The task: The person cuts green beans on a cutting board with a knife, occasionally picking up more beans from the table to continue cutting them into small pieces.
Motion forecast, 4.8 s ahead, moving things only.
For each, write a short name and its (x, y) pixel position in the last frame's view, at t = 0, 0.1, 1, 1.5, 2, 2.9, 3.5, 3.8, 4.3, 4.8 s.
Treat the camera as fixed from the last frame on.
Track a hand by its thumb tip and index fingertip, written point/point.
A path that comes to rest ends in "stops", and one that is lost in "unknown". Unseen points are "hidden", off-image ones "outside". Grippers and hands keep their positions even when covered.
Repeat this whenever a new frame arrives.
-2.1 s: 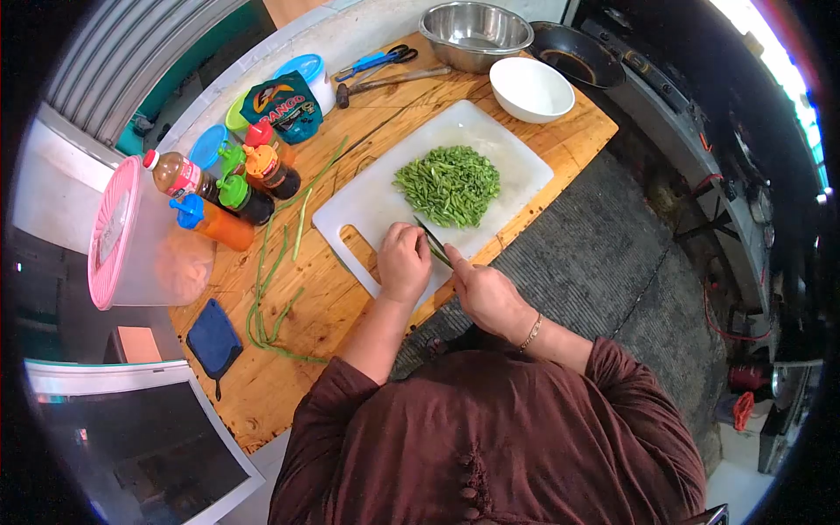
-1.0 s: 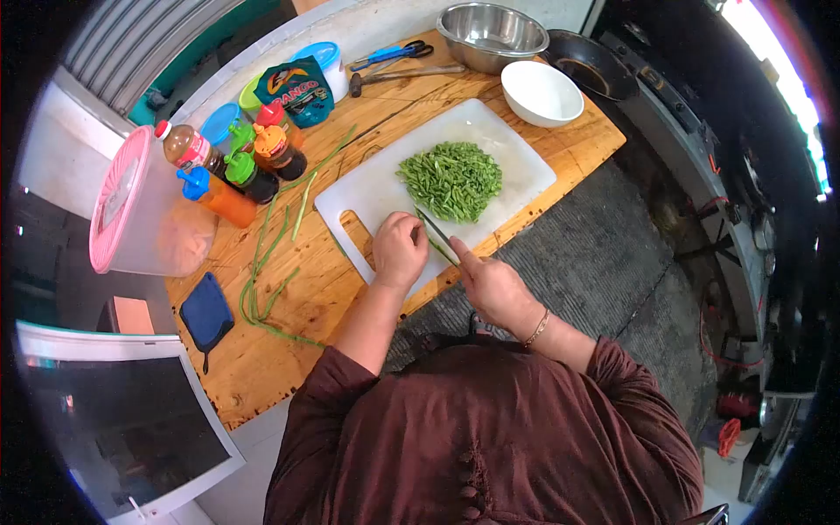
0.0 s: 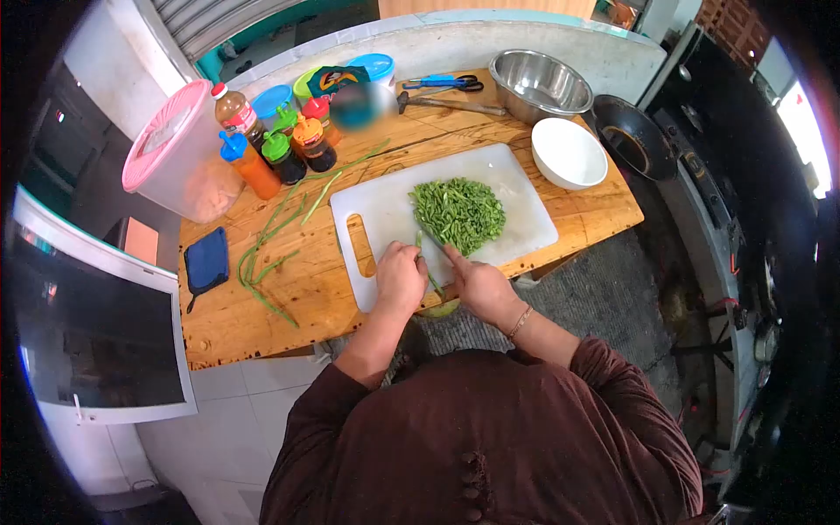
small kitchen knife: (436, 240) (442, 240) (430, 243) (437, 247) (427, 252) (426, 252) (433, 250) (419, 234) (431, 252) (429, 252)
green bean: (428, 269) (428, 269) (426, 257) (407, 235) (411, 242) (410, 243) hidden hidden hidden hidden
right hand: (456, 275)/(448, 247) (465, 274)/(457, 247) (449, 286)/(443, 246) (466, 293)/(454, 258) (451, 299)/(442, 259) (448, 291)/(439, 254) (455, 292)/(447, 255) (445, 277)/(435, 239) (458, 290)/(448, 257) (456, 292)/(443, 255)

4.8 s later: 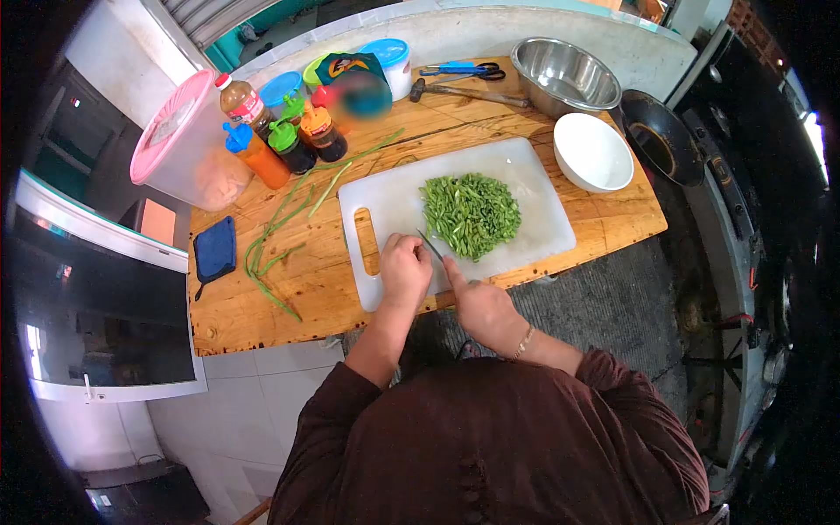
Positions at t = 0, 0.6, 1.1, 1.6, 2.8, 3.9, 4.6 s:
small kitchen knife: (437, 253) (438, 258) (444, 263) (436, 263) (419, 250) (436, 273) (415, 259)
left hand: (420, 246)/(418, 242) (422, 252)/(420, 249) (416, 257)/(417, 254) (421, 264)/(420, 258) (416, 265)/(417, 262) stops
right hand: (463, 297)/(452, 257) (463, 303)/(454, 263) (471, 301)/(461, 266) (463, 307)/(452, 270) (453, 289)/(437, 252) (463, 308)/(452, 274) (449, 297)/(434, 262)

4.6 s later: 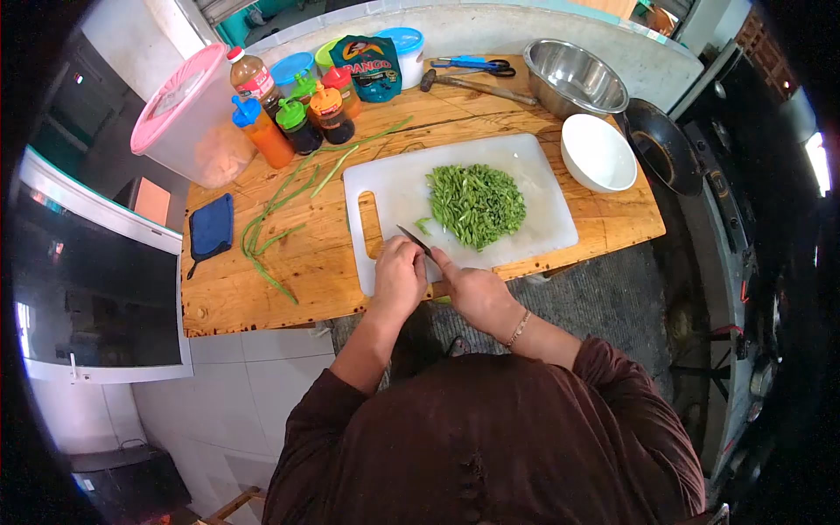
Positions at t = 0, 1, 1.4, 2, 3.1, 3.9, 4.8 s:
small kitchen knife: (420, 244) (450, 234) (436, 245) (437, 242) (425, 249) (407, 224) (416, 236)
green bean: (280, 236) (280, 236) (280, 236) (285, 230) (402, 218) (409, 233) (414, 243)
left hand: (418, 254)/(418, 251) (390, 176)/(399, 167) (324, 225)/(324, 217) (293, 236)/(292, 230) (400, 227)/(397, 228) (407, 242)/(407, 241) (407, 245)/(411, 240)
right hand: (451, 285)/(439, 249) (472, 283)/(467, 242) (463, 285)/(456, 251) (463, 277)/(456, 248) (430, 295)/(440, 262) (420, 278)/(422, 237) (425, 292)/(430, 249)

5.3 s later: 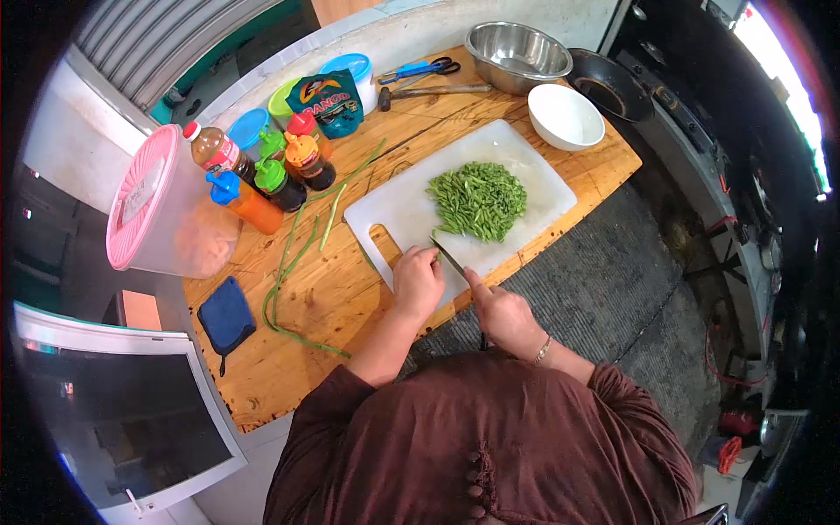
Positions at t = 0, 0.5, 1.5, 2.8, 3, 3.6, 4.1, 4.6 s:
small kitchen knife: (453, 261) (447, 259) (455, 256) (453, 259) (458, 260) (438, 244) (462, 249) (442, 242)
right hand: (480, 303)/(472, 271) (474, 306)/(464, 268) (479, 301)/(471, 264) (479, 308)/(469, 269) (483, 303)/(475, 264) (462, 295)/(455, 254) (484, 298)/(479, 259) (468, 290)/(462, 252)

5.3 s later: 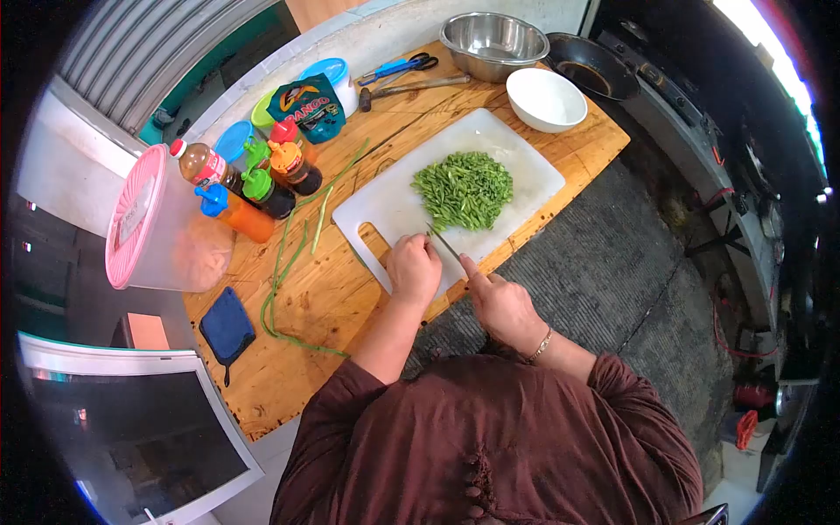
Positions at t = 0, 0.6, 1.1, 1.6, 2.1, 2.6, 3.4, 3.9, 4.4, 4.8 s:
small kitchen knife: (450, 249) (430, 235) (450, 240) (432, 239) (450, 240) (433, 244) (458, 238) (448, 234) (456, 242) (446, 233)
right hand: (476, 295)/(466, 256) (458, 277)/(446, 240) (473, 274)/(466, 242) (465, 279)/(449, 243) (481, 278)/(468, 245) (465, 280)/(450, 247) (487, 275)/(475, 240) (475, 275)/(464, 238) (486, 279)/(472, 246) (476, 273)/(461, 237)

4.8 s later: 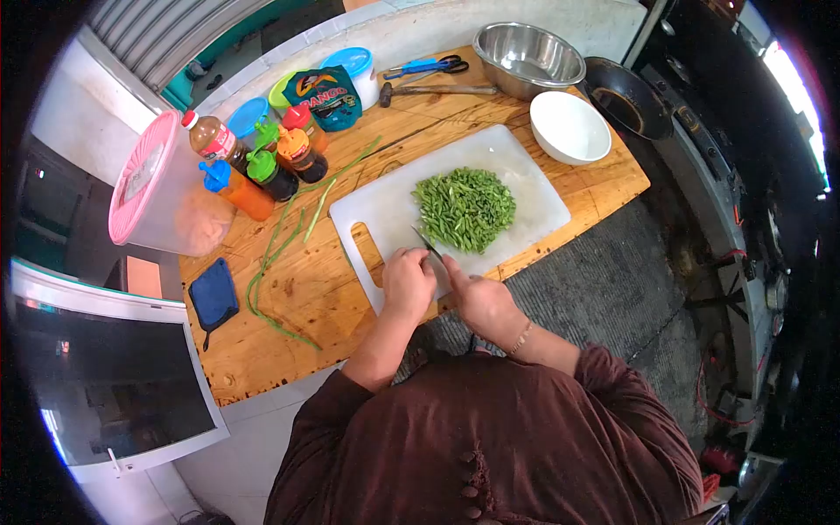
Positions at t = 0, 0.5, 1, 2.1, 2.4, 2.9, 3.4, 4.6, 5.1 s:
small kitchen knife: (434, 251) (441, 260) (434, 256) (439, 261) (436, 264) (433, 260) (440, 265) (450, 269) (461, 273)
left hand: (425, 258)/(424, 256) (423, 255)/(422, 252) (422, 260)/(421, 256) (419, 252)/(416, 250) (419, 254)/(417, 255) (418, 260)/(417, 258) (421, 262)/(419, 263) (423, 266)/(422, 267) (408, 247)/(408, 247)
right hand: (457, 296)/(449, 257) (468, 303)/(458, 267) (459, 301)/(449, 265) (462, 303)/(456, 268) (462, 304)/(452, 271) (459, 302)/(448, 266) (473, 298)/(457, 267) (482, 298)/(463, 268) (502, 298)/(480, 270)

